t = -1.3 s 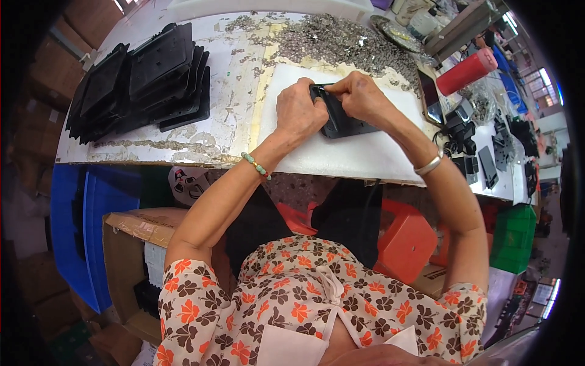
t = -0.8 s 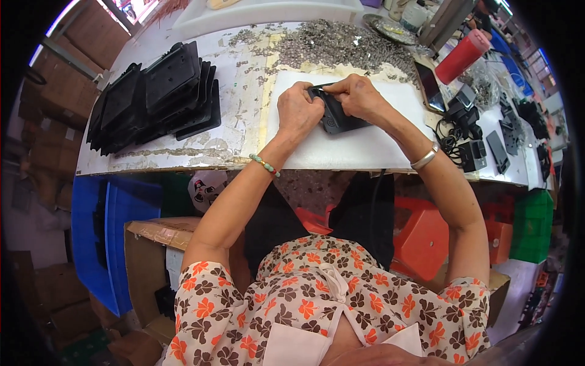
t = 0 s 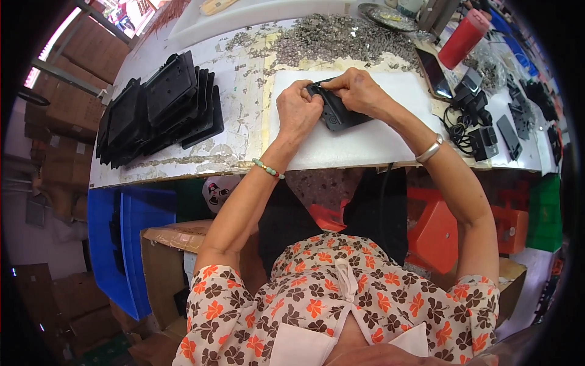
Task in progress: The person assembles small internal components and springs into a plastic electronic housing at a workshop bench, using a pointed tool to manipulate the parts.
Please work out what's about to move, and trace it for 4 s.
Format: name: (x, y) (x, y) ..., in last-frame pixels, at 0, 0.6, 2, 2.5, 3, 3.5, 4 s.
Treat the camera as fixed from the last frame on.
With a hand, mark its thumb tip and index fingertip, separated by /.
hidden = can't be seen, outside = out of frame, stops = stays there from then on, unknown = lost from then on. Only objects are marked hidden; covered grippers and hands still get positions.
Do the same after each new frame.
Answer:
black plastic housing: (344, 104) (345, 103) (343, 102) (346, 103) (346, 99) (352, 95) (350, 112)
left hand: (316, 99)/(313, 89) (316, 99)/(311, 88) (316, 98)/(310, 87) (319, 97)/(313, 85) (317, 96)/(315, 91) (314, 93)/(312, 74) (297, 87)/(300, 78)
right hand: (337, 90)/(324, 82) (336, 94)/(320, 88) (336, 94)/(324, 85) (342, 96)/(325, 87) (333, 90)/(322, 82) (379, 81)/(377, 87) (327, 133)/(331, 124)

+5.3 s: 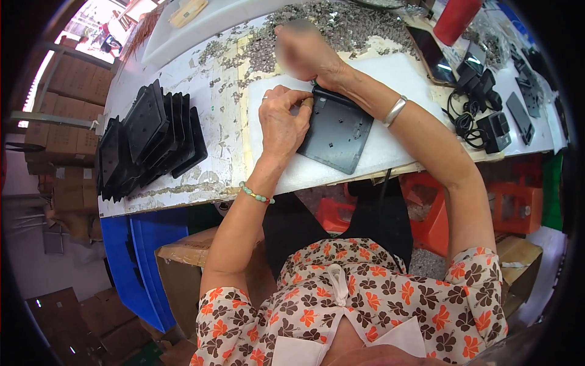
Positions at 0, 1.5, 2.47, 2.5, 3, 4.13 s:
small green-handled pointed tool: (312, 79) (352, 86) (376, 95) (377, 96) (366, 96) hidden
left hand: (309, 103)/(307, 99) (314, 99)/(311, 93) (336, 111)/(337, 95) (345, 118)/(348, 102) (345, 118)/(350, 103) (298, 94)/(304, 82)
right hand: (277, 31)/(290, 64) (361, 29)/(363, 64) (383, 35)/(387, 73) (384, 37)/(388, 75) (366, 45)/(375, 87) (383, 68)/(377, 58)

